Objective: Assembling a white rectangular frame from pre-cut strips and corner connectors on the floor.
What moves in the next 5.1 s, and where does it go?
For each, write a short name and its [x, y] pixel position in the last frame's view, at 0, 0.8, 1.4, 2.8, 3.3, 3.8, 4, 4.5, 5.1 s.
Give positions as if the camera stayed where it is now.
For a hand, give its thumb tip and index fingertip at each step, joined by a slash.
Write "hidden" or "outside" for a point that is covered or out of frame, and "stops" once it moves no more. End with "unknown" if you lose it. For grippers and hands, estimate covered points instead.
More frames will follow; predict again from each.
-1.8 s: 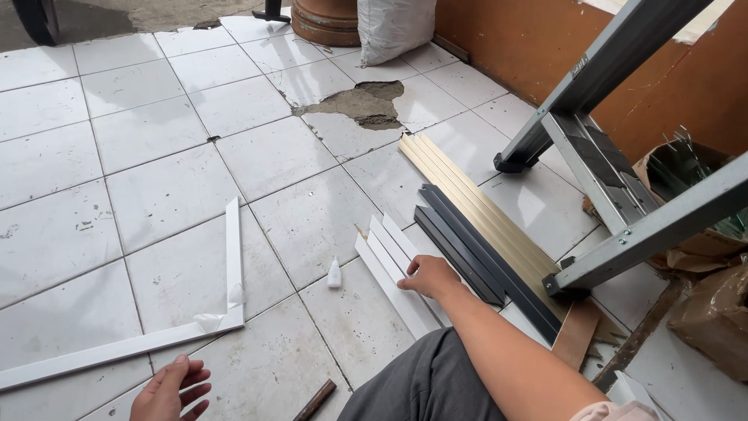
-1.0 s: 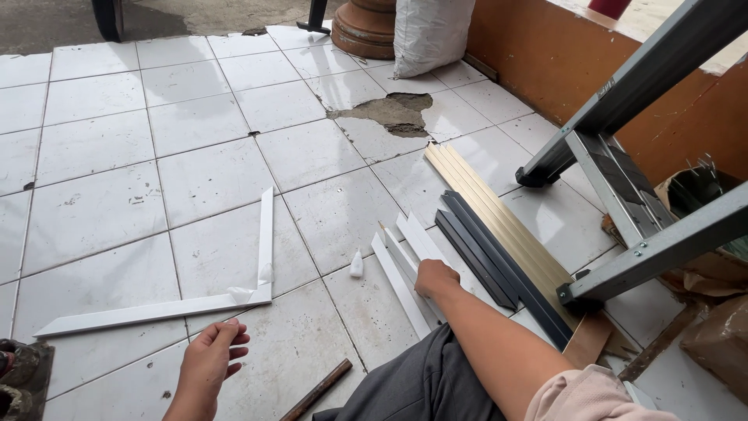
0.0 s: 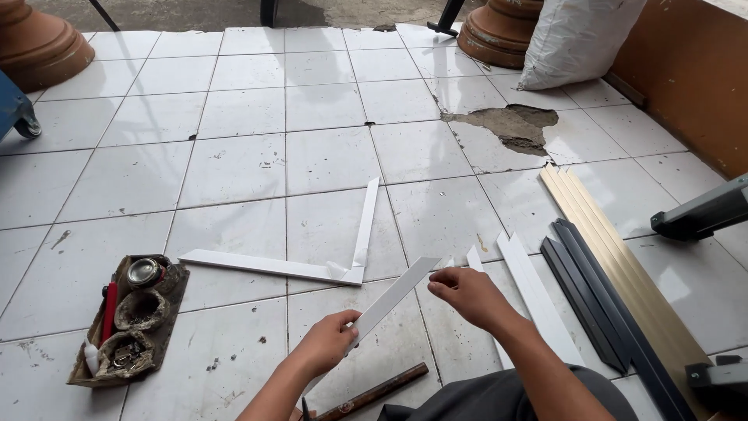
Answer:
short white mitered strip: [376, 311] [368, 337] [377, 330] [380, 325] [376, 337] [371, 348] [393, 358] [402, 364] [402, 364]
long white mitered strip: [548, 304] [548, 304] [548, 304] [547, 266] [391, 308] [327, 296] [318, 306] [332, 320] [309, 343]
short white mitered strip: [491, 306] [501, 274] [506, 298] stops
left hand: [352, 332]/[370, 330] [364, 349]/[358, 326] [379, 337]/[379, 325] [373, 326]/[373, 319] [388, 321]/[392, 324] [341, 305]/[329, 292] [327, 317]/[325, 298] [327, 338]/[335, 320] [359, 314]/[366, 286]
right hand: [433, 287]/[431, 290] [497, 266]/[497, 271] [499, 296]/[519, 306] [544, 247]/[550, 242] [399, 278]/[390, 286] [413, 335]/[379, 335] [426, 348]/[403, 344] [431, 275]/[422, 268] [414, 285]/[417, 277]

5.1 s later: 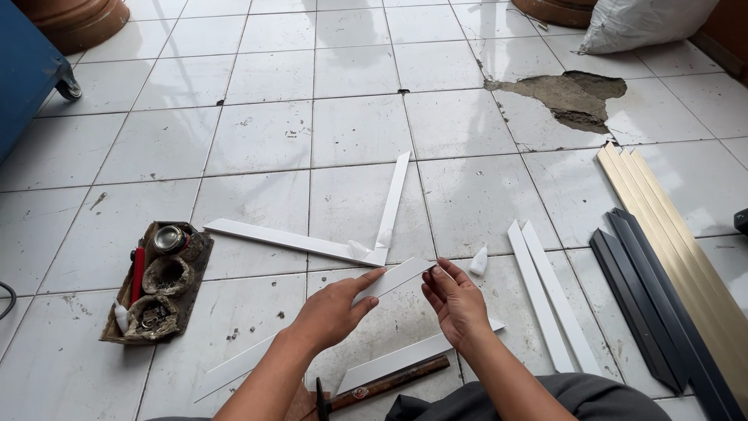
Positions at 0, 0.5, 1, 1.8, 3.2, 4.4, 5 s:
long white mitered strip: [316, 329] [307, 330] [311, 333] [325, 323] [339, 311] [301, 280] [311, 284]
left hand: [373, 299]/[382, 269] [373, 300]/[380, 270] [378, 305]/[386, 273] [379, 307]/[382, 288] [383, 303]/[387, 282] [351, 288]/[347, 249] [358, 293]/[360, 279]
right hand: [436, 271]/[440, 262] [429, 270]/[442, 263] [406, 284]/[415, 269] [423, 266]/[428, 265] [418, 277]/[417, 274] [410, 285]/[409, 298] [416, 320]/[411, 304]

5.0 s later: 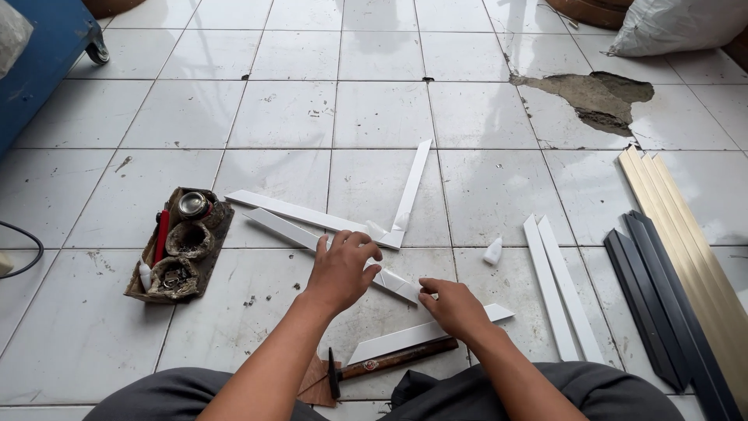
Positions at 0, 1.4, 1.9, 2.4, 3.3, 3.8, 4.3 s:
short white mitered strip: [428, 332] [352, 220] [351, 213] [355, 213] [360, 231] stops
long white mitered strip: [333, 254] [308, 242] stops
left hand: [376, 268]/[378, 255] [364, 235]/[361, 211] [364, 233]/[360, 206] [369, 238]/[358, 203] [371, 246]/[356, 215] stops
right hand: [430, 299]/[426, 283] [382, 294]/[382, 267] [385, 299]/[381, 273] [384, 302]/[392, 272] [384, 291]/[380, 267] [374, 287]/[377, 266] [379, 287]/[380, 274]

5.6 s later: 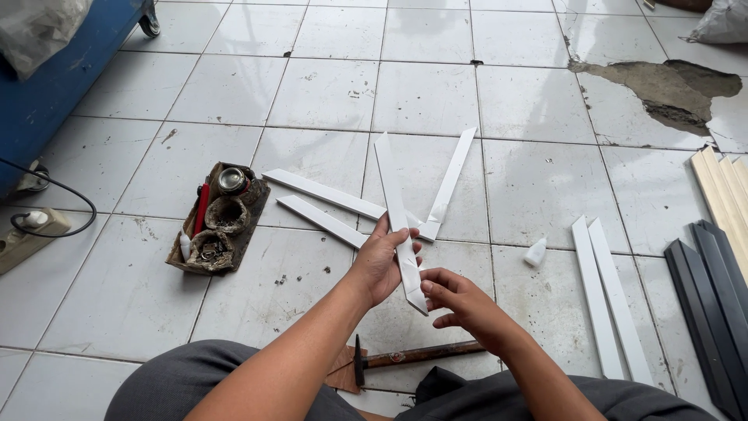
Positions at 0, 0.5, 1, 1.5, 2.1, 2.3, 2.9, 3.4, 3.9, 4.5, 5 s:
short white mitered strip: [400, 222] [504, 194] [466, 223] [465, 221] [474, 225] [474, 224] [473, 223] stops
long white mitered strip: [349, 235] [349, 235] [377, 234] [373, 233] [373, 231] [373, 232] [374, 231] [372, 232] [371, 232] [370, 233] [365, 236]
left hand: [408, 232]/[407, 210] [431, 263]/[435, 247] [433, 290]/[437, 271] stops
right hand: [423, 285]/[416, 278] [480, 251]/[484, 255] [462, 274]/[467, 274] [461, 268]/[463, 281] [460, 273]/[456, 292] [461, 274]/[456, 293] [459, 271]/[456, 290] [455, 270]/[453, 289] stops

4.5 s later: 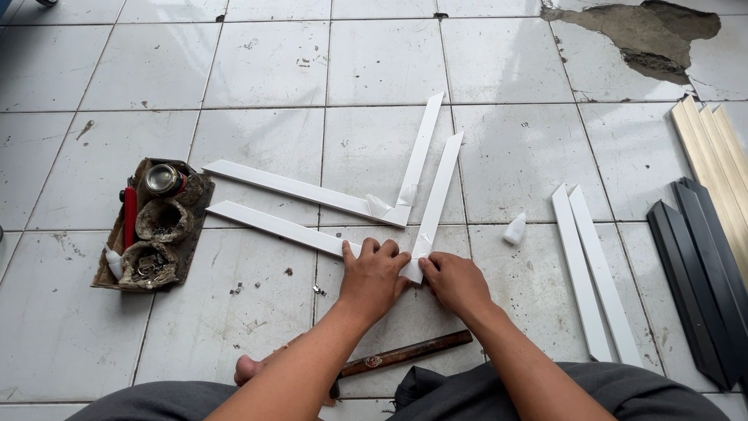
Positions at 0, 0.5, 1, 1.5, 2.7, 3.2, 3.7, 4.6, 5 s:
small white glue bottle: [514, 229] [514, 229] [514, 229] [514, 229] [514, 229] [525, 225] [524, 229] [445, 298] [443, 298]
left hand: [404, 279]/[407, 260] [405, 278]/[405, 257] [404, 279]/[406, 257] [407, 275]/[421, 258] [411, 275]/[423, 276] stops
right hand: [423, 258]/[426, 278] [423, 258]/[426, 279] [423, 260]/[426, 280] [421, 263]/[427, 286] [559, 221]/[558, 223] [523, 215]/[542, 234] [515, 224]/[531, 237] [449, 314]/[456, 303] [448, 311]/[455, 302]

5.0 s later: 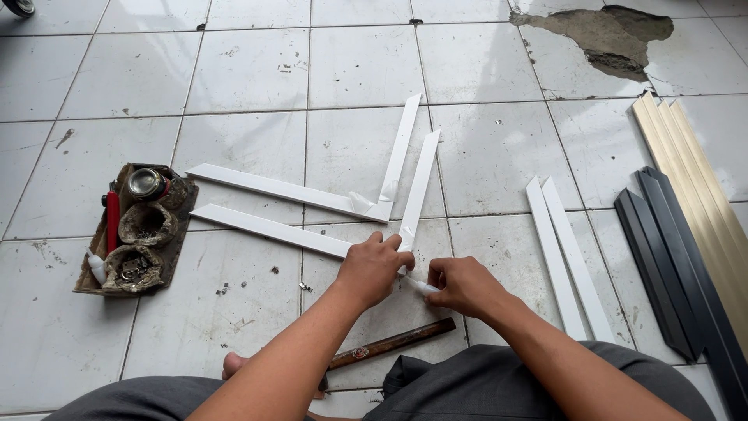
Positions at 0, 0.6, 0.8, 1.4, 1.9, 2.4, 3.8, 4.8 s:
small white glue bottle: [424, 288] [424, 287] [424, 287] [423, 287] [422, 287] [449, 267] [474, 237] [474, 237]
right hand: [429, 299]/[436, 290] [429, 298]/[436, 290] [430, 298]/[435, 290] [429, 296]/[435, 290] [429, 297]/[435, 290] [448, 277]/[449, 264] [403, 291]/[416, 277] [440, 280]/[438, 273]

